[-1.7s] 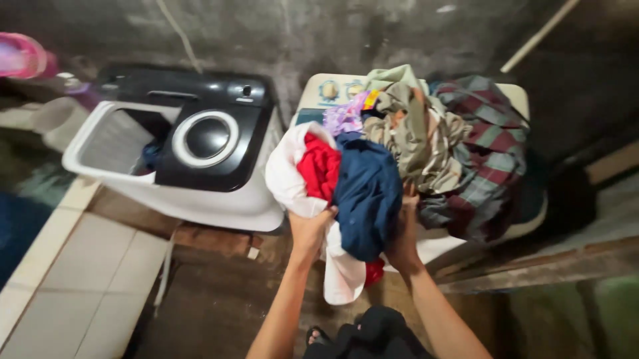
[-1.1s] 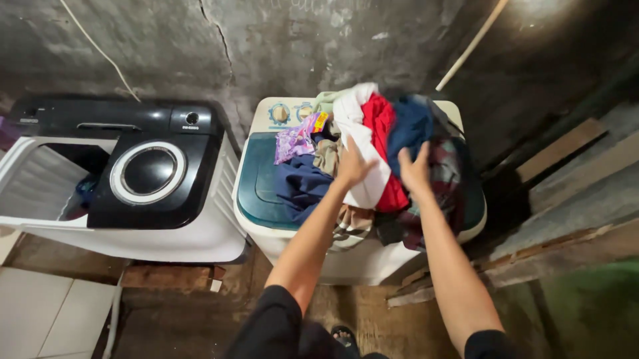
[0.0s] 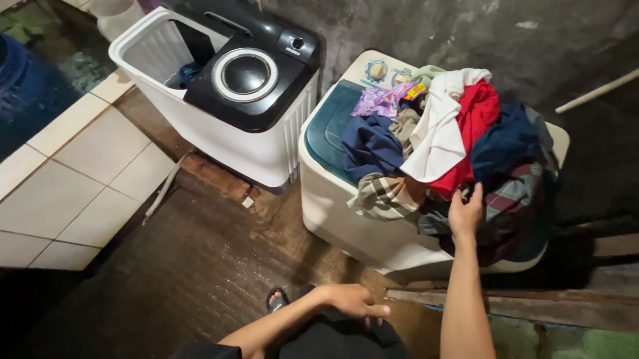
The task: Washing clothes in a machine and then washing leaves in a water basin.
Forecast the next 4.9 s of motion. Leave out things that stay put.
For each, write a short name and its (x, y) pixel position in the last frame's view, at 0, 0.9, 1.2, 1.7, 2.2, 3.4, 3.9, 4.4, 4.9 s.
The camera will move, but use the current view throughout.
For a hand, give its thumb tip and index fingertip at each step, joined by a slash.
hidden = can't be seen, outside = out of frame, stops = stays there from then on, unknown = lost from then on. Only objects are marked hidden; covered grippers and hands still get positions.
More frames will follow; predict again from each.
corrugated metal door: (559, 294) (559, 294) (582, 353) outside outside hidden outside hidden hidden
left hand: (388, 311)/(374, 325) (381, 270)/(382, 261) (371, 272)/(374, 262) (430, 331)/(440, 314) outside unknown
right hand: (458, 190)/(479, 180) (491, 257)/(537, 269) (509, 316)/(549, 323) outside outside outside outside (359, 302)/(366, 285) (268, 268)/(273, 255)

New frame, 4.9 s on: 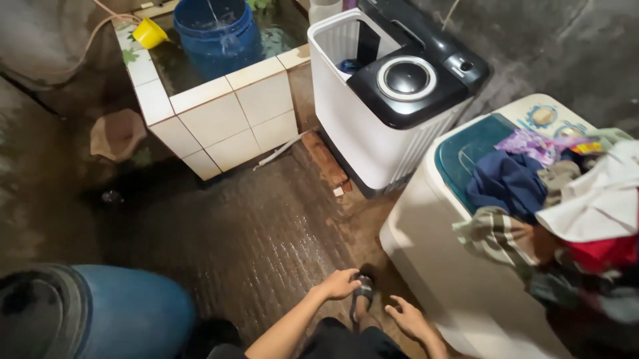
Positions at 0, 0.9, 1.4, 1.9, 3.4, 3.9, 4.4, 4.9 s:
black control panel cover: (414, 25) (414, 25) (414, 25) (409, 28) outside stops
white selector knob: hidden hidden hidden hidden (401, 8) (401, 8) (401, 16) (406, 21)
left hand: (359, 283)/(358, 269) (321, 140)/(321, 135) (334, 95)/(337, 90) (337, 89)/(339, 79) (340, 89)/(338, 86) (339, 94)/(339, 87) stops
right hand: (386, 307)/(392, 295) (353, 130)/(356, 127) (389, 47)/(395, 44) (392, 49)/(403, 39) (373, 64)/(375, 68) (370, 63)/(372, 68) (407, 38)/(412, 48) (417, 36)/(421, 44)

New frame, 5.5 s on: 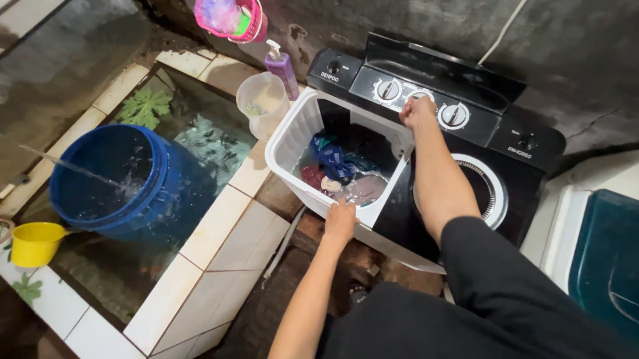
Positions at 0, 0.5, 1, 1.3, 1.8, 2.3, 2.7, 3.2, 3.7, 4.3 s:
left hand: (357, 220)/(352, 207) (357, 218)/(349, 204) (362, 212)/(355, 200) (361, 209)/(357, 197) (354, 205)/(352, 196) (350, 206)/(352, 196) (357, 200)/(352, 198) (358, 202)/(351, 194) (357, 204)/(351, 191) (373, 247)/(359, 229)
right hand: (421, 101)/(411, 99) (376, 189)/(375, 196) (372, 199)/(375, 200) (372, 198)/(375, 198) (371, 197)/(375, 198) (371, 197)/(376, 198) (371, 197)/(376, 199) (369, 194)/(375, 198) (368, 194)/(373, 195) (365, 199)/(368, 199)

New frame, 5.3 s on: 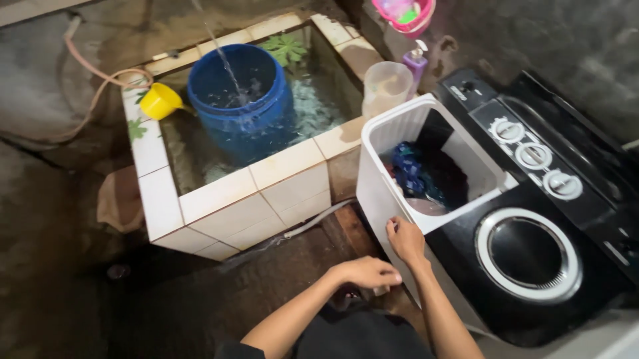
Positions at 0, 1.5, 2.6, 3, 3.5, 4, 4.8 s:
large green papaya leaf: (285, 49) (285, 49) (285, 49) (285, 49) (285, 49) (285, 49) (286, 63)
left hand: (397, 281)/(394, 279) (274, 217)/(271, 215) (257, 110)/(252, 102) (262, 101)/(258, 95) (272, 113)/(268, 104) (264, 83)/(259, 75) (260, 87)/(253, 78)
right hand: (388, 221)/(390, 221) (298, 223)/(301, 223) (289, 106)/(290, 102) (294, 91)/(297, 91) (289, 89)/(290, 85) (296, 91)/(297, 91) (292, 92)/(294, 93)

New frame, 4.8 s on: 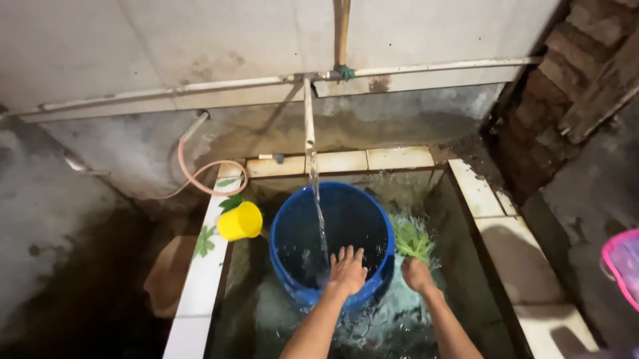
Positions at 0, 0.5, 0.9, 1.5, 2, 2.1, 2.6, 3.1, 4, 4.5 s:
large green papaya leaf: (412, 242) (371, 298) (351, 302) (327, 309) (257, 311) (236, 322) (201, 347) (214, 318) (215, 288) (226, 273)
small light green leaf: (204, 241) (204, 241) (204, 241) (204, 241) (204, 241) (204, 241) (204, 241) (204, 241) (248, 280) (236, 249)
dark green leaf: (232, 202) (232, 202) (232, 202) (232, 202) (232, 202) (232, 202) (232, 202) (232, 202) (232, 202) (286, 234)
left hand: (365, 270)/(359, 248) (369, 328)/(354, 287) (333, 323)/(332, 318) (326, 326)/(321, 324) (255, 346)/(250, 296) (239, 348)/(240, 301) (205, 344)/(206, 335) (205, 307)/(207, 300) (213, 276)/(221, 271) (219, 257)/(228, 250)
right hand: (403, 263)/(404, 262) (371, 299)/(370, 291) (349, 324)/(348, 318) (325, 350)/(323, 317) (266, 337)/(266, 315) (245, 343)/(243, 323) (199, 354)/(201, 340) (238, 320)/(256, 300) (252, 285)/(259, 278) (268, 247)/(280, 235)

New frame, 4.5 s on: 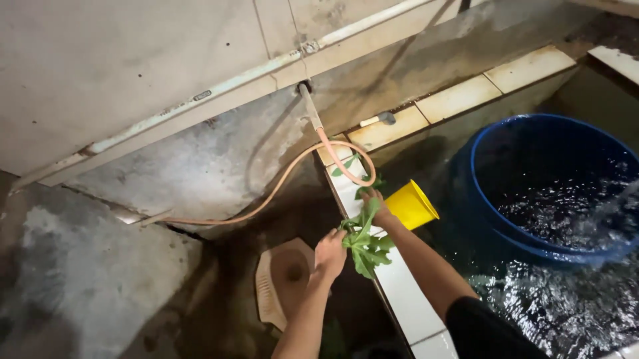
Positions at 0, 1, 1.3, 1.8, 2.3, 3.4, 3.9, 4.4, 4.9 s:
large green papaya leaf: (366, 249) (368, 248) (367, 256) (371, 252) (381, 250) (387, 311) outside outside outside
small light green leaf: (369, 219) (369, 211) (366, 222) (380, 228) (382, 227) hidden hidden hidden hidden
dark green leaf: (367, 189) (343, 226) (340, 230) hidden hidden hidden hidden hidden hidden
narrow green leaf piece: (342, 168) (342, 168) (342, 168) (357, 222) hidden hidden hidden hidden hidden
left hand: (339, 242)/(343, 230) (342, 246)/(347, 232) (339, 253)/(344, 238) (344, 253)/(336, 222) (357, 250)/(355, 237) (364, 303)/(371, 277) (384, 351)/(393, 315) outside/(434, 352) outside
right hand: (357, 212)/(358, 196) (347, 203)/(345, 193) (353, 193)/(351, 182) (354, 220)/(352, 219) (395, 197)/(395, 182) (371, 271)/(371, 270) (396, 322)/(397, 316) outside/(437, 348) outside

